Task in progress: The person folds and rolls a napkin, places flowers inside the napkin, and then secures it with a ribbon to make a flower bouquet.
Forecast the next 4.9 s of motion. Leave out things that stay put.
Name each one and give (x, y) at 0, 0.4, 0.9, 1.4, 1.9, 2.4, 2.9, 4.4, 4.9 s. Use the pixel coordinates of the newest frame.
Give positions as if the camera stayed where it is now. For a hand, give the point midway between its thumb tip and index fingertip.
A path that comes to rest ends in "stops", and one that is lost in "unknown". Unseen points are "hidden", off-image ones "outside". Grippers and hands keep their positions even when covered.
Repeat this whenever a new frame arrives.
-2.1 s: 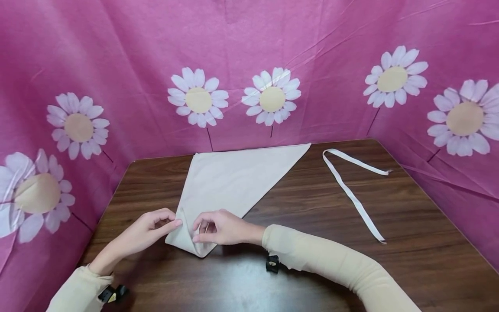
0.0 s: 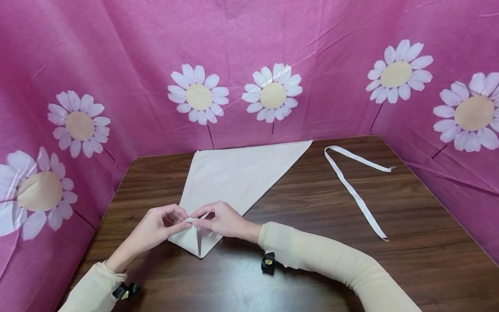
left hand: (190, 226) (191, 224) (192, 228) (191, 230) (191, 231) (190, 233) (190, 233) (190, 236) (189, 238)
right hand: (194, 224) (198, 220) (197, 223) (197, 226) (195, 229) (193, 234) stops

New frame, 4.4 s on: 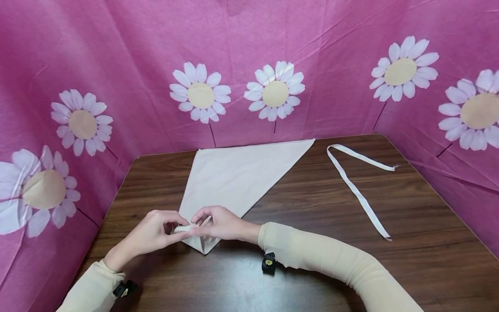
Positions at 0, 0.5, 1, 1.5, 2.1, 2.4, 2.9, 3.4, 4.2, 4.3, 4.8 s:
left hand: (192, 235) (191, 236) (190, 237) (189, 239) (189, 239) (189, 239) (189, 240) (187, 240) (186, 247) (186, 248) (186, 252)
right hand: (194, 232) (194, 233) (195, 230) (196, 238) (196, 235) (197, 234) (195, 238) (195, 244) (193, 250) stops

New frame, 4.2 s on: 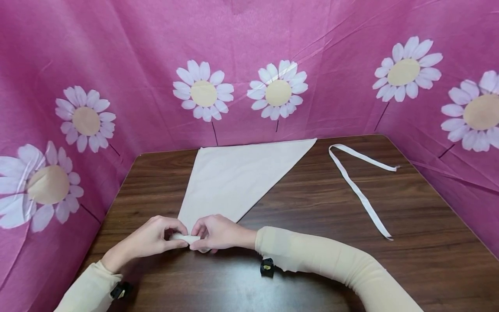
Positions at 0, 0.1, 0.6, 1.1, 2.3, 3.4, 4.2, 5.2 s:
left hand: (188, 245) (188, 245) (188, 249) (189, 247) (190, 248) (197, 255) (199, 257) (205, 254)
right hand: (195, 247) (196, 247) (196, 249) (198, 250) (203, 252) (209, 261) (214, 258) (216, 264)

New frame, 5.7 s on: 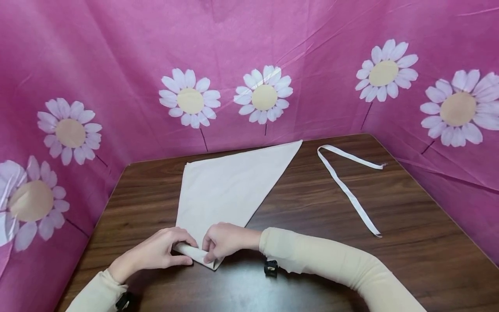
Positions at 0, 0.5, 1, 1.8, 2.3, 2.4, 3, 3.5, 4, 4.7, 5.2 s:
left hand: (197, 260) (199, 254) (197, 246) (200, 251) (205, 248) (206, 247) (205, 243) (207, 256) (210, 253) (214, 244) (213, 236)
right hand: (210, 263) (209, 259) (211, 257) (213, 250) (219, 257) (220, 257) (226, 259) (226, 258) (227, 259) (224, 254) (224, 252)

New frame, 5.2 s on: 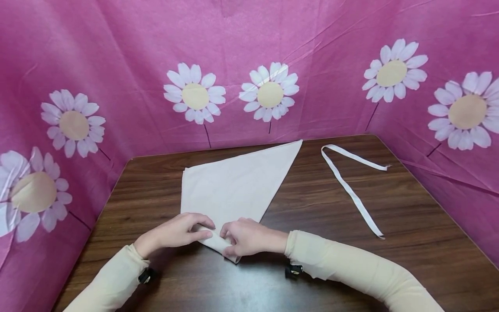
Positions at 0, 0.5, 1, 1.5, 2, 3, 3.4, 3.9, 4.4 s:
left hand: (216, 234) (210, 231) (213, 240) (221, 241) (225, 235) (225, 240) (228, 239) (231, 238) (228, 232)
right hand: (227, 249) (232, 247) (234, 249) (231, 247) (234, 247) (246, 244) (249, 243) (244, 251) (248, 244)

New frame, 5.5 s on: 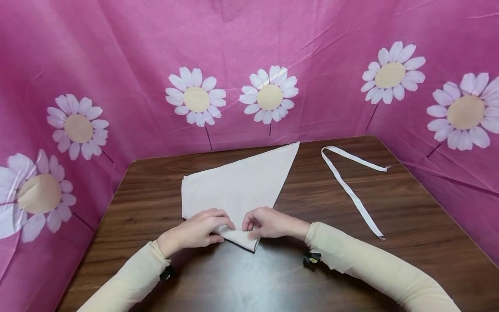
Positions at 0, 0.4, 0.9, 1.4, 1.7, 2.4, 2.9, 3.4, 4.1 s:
left hand: (232, 237) (233, 236) (235, 235) (239, 238) (242, 241) (243, 239) (244, 238) (247, 235) (252, 235)
right hand: (253, 238) (252, 239) (253, 240) (257, 250) (260, 248) (262, 242) (265, 236) (262, 238) (265, 241)

